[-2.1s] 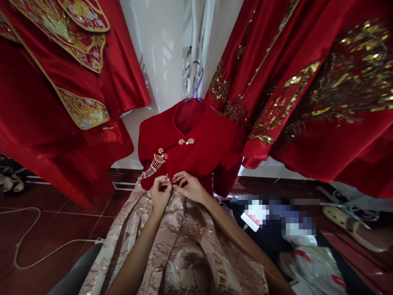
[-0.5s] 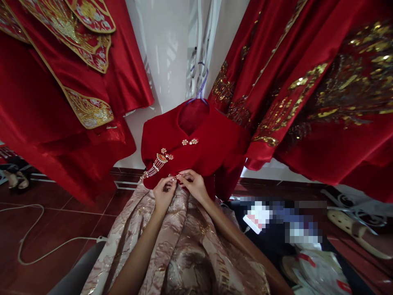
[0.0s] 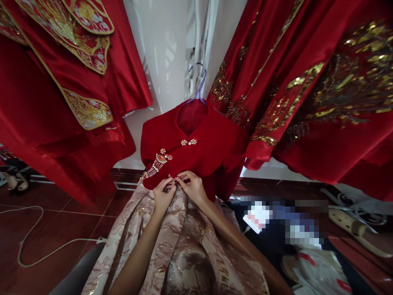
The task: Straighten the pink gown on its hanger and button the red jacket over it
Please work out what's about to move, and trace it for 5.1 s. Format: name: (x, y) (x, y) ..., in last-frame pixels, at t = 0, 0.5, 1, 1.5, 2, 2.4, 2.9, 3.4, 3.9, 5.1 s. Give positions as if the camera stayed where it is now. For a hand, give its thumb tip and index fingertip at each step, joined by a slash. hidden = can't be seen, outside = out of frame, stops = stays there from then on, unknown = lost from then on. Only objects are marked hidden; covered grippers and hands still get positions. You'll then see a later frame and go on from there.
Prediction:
left hand: (175, 185)/(174, 178) (176, 184)/(175, 179) (175, 183)/(173, 180) (176, 184)/(172, 179) (176, 183)/(176, 178) (176, 183)/(175, 180) (169, 169)/(169, 167) (171, 157)/(170, 156) (181, 149)/(181, 152) (185, 139)/(187, 139)
right hand: (178, 180)/(178, 177) (180, 179)/(178, 177) (179, 180)/(179, 177) (184, 175)/(184, 172) (182, 178)/(182, 174) (180, 180)/(180, 178) (186, 181)/(185, 180) (195, 182)/(193, 181) (198, 185)/(200, 185) (194, 133)/(194, 126)

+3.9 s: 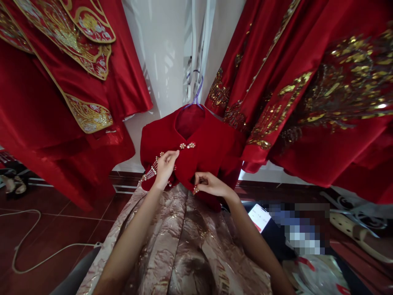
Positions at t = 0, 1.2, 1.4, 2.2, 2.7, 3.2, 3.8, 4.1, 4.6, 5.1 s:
red velvet jacket: (192, 157) (194, 158) (195, 133) (195, 133) (146, 173) (141, 173) stops
pink brocade gown: (181, 236) (181, 236) (181, 236) (177, 224) (179, 222) (177, 222) (179, 222) (179, 226) (177, 229) (175, 229)
left hand: (179, 153)/(179, 155) (183, 143)/(185, 142) (168, 137)/(170, 125) (142, 130)/(142, 124) (147, 169)/(144, 158) (155, 126)/(157, 122) (151, 124)/(151, 122) (140, 143)/(143, 142) (191, 151)/(192, 155) (182, 158)/(183, 162)
right hand: (196, 188)/(197, 188) (192, 137)/(191, 130) (180, 135)/(202, 127) (225, 129)/(231, 132) (227, 126)/(230, 133) (232, 131)/(229, 132) (236, 128)/(233, 130) (243, 141)/(242, 142) (231, 163)/(230, 164) (247, 152)/(245, 153)

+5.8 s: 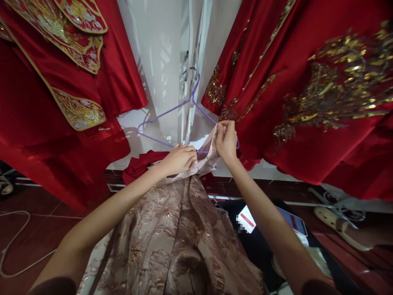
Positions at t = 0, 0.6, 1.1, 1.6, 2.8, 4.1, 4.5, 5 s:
red velvet jacket: (138, 166) (138, 166) (138, 166) (138, 166) (135, 173) (131, 149) (163, 143) (166, 140)
left hand: (195, 158)/(194, 162) (129, 134)/(132, 134) (128, 130)/(132, 131) (127, 130)/(131, 131) (145, 163)/(144, 162) (140, 114)/(136, 117) (180, 102)/(176, 105) (170, 120)/(166, 122)

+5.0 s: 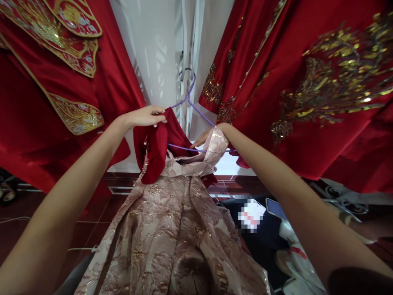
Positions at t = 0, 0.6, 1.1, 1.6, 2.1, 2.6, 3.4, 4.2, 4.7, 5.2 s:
red velvet jacket: (163, 142) (187, 136) (191, 137) (189, 136) (186, 135) (188, 143) (188, 155) (188, 157) (190, 154) (192, 155)
left hand: (167, 121)/(164, 123) (162, 123)/(156, 122) (166, 126)/(162, 125) (167, 127)/(165, 125) (169, 141)/(169, 139) (181, 156)/(180, 150) (181, 157)/(182, 154) (180, 155)/(181, 155) (184, 159)/(187, 151) (196, 174)/(198, 168)

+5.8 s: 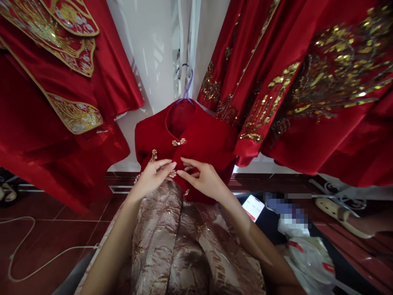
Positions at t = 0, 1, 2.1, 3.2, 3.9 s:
left hand: (175, 166)/(179, 165) (161, 160)/(155, 155) (158, 159)/(157, 153) (164, 180)/(157, 166) (163, 172)/(154, 165)
right hand: (181, 172)/(179, 158) (186, 169)/(180, 168) (165, 156)/(162, 157) (180, 179)/(178, 177) (177, 181)/(182, 179)

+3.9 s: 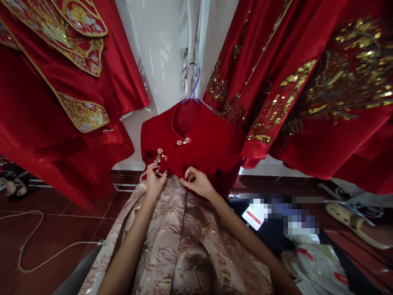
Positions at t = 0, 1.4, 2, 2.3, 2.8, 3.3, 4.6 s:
left hand: (167, 172)/(159, 165) (175, 184)/(172, 180) stops
right hand: (181, 181)/(186, 179) (177, 178)/(173, 172) (176, 179)/(172, 173) (176, 179)/(173, 173) (176, 179)/(173, 175) (176, 179)/(173, 176) (178, 180)/(177, 176)

